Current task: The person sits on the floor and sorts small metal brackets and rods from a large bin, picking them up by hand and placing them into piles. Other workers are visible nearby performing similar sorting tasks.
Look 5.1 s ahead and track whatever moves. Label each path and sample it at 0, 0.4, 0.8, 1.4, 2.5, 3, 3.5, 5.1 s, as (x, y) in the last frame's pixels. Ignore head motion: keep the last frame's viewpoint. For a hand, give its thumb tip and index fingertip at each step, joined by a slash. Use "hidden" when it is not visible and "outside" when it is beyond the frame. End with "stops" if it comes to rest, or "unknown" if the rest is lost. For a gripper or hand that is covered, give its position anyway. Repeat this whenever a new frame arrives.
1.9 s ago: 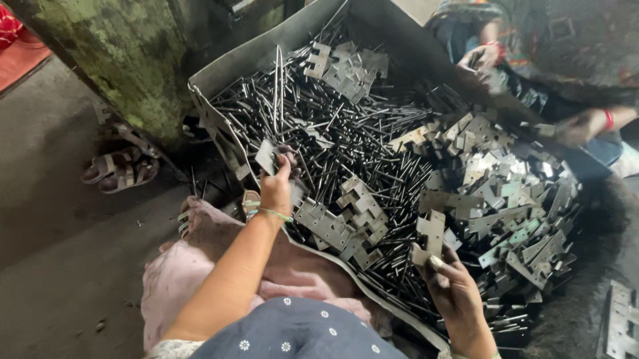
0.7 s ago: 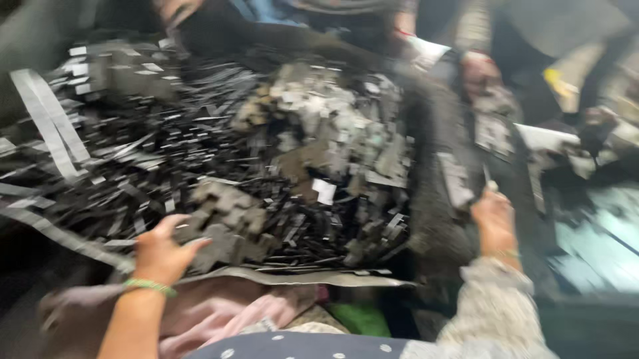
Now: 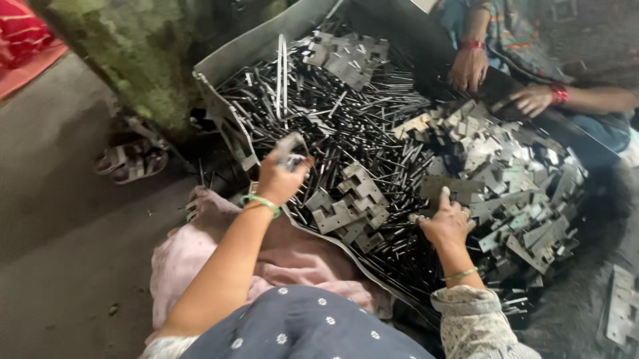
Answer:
notched metal hinge leaf: (290, 151) (297, 181) (283, 179) (295, 184) (262, 225) (198, 260) (163, 248) (361, 221)
notched metal hinge leaf: hidden (435, 195) (448, 265) (407, 255) (395, 257) (395, 257) hidden hidden
notched metal hinge leaf: hidden hidden hidden hidden hidden (250, 172) (337, 204) (382, 228)
left hand: (305, 159)/(299, 147) (305, 185)/(304, 186) (294, 165)/(304, 164) (308, 182)/(309, 180) (246, 227)/(278, 203) (172, 243)/(187, 228) (167, 227)/(185, 232) (354, 201)/(375, 203)
right hand: (416, 218)/(447, 187) (442, 210)/(447, 198) (478, 252)/(462, 248) (419, 279)/(421, 256) (283, 234)/(280, 227) (252, 196)/(239, 177) (344, 207)/(340, 183) (414, 228)/(398, 216)

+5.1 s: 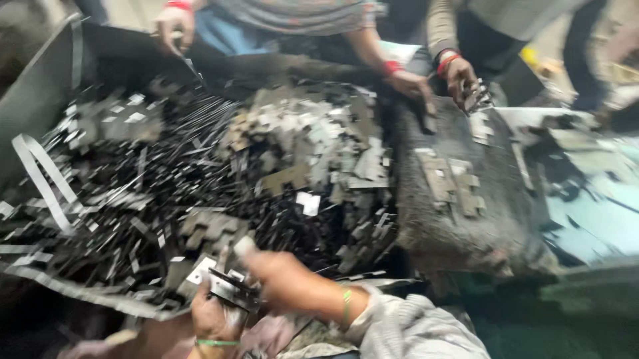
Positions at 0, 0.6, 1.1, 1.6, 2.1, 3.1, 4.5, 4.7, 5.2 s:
notched metal hinge leaf: (222, 283) (514, 175) (496, 194) (496, 194) hidden hidden hidden hidden hidden
notched metal hinge leaf: (236, 279) (516, 179) (502, 196) (502, 196) hidden hidden hidden hidden hidden
notched metal hinge leaf: hidden (217, 268) (218, 262) (213, 269) (71, 307) (230, 278) hidden hidden hidden
notched metal hinge leaf: hidden hidden hidden (323, 165) (308, 231) (261, 253) hidden hidden hidden
notched metal hinge leaf: hidden hidden hidden hidden (182, 290) (182, 290) (117, 281) (114, 300) (118, 312)
left hand: (203, 271)/(226, 255) (222, 287)/(204, 250) (225, 274)/(218, 259) (190, 275)/(192, 264) (110, 304)/(70, 277) (224, 265)/(240, 259) (73, 263)/(105, 246) (46, 298)/(124, 247) (47, 311)/(153, 257)
right hand: (253, 261)/(239, 258) (490, 182)/(501, 161) (351, 188)/(348, 170) (322, 179)/(321, 161) (332, 234)/(325, 217) (284, 279)/(268, 251) (317, 232)/(308, 201) (318, 230)/(312, 196) (337, 221)/(334, 210)

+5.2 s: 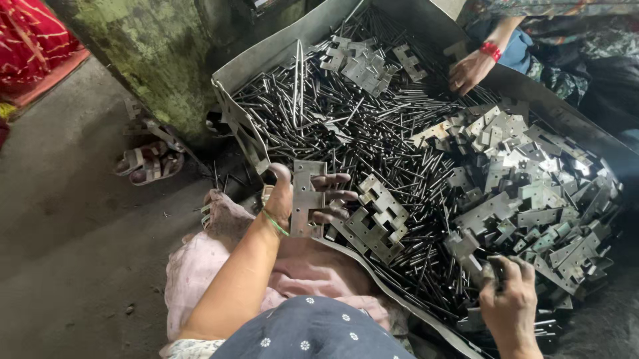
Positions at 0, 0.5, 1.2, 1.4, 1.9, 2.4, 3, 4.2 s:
notched metal hinge leaf: (309, 197) (322, 211) (314, 180) (308, 183) (272, 168) (363, 231) outside hidden
notched metal hinge leaf: (466, 254) (439, 281) (439, 281) (448, 294) (497, 280) (383, 242) outside hidden
notched metal hinge leaf: hidden hidden (343, 221) (343, 221) (343, 221) (343, 221) (343, 221) (314, 185)
left hand: (275, 161)/(345, 178) (335, 195)/(352, 193) (323, 184)/(318, 175) (313, 177)/(310, 174) (294, 168)/(294, 165) (365, 227)/(385, 238) (326, 229)/(318, 196) (330, 168)/(335, 176)
right hand: (485, 269)/(489, 258) (456, 297)/(456, 273) (451, 303)/(453, 268) (450, 310)/(448, 282) (496, 279)/(481, 247) (386, 281)/(379, 250) (619, 345)/outside (530, 253)/(533, 241)

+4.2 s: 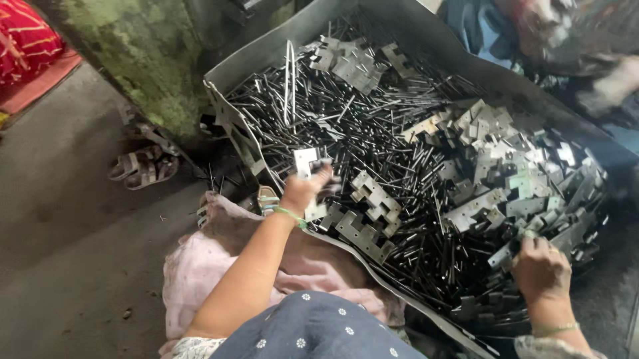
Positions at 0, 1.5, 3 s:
notched metal hinge leaf: (310, 182) (378, 253) hidden
notched metal hinge leaf: (525, 243) (400, 262) hidden
notched metal hinge leaf: (361, 235) (361, 235) (325, 195)
left hand: (325, 165)/(330, 173) (390, 253)/(395, 246) (333, 206)/(325, 207)
right hand: (524, 244)/(527, 232) (400, 284)/(400, 253) (515, 266)/(519, 245)

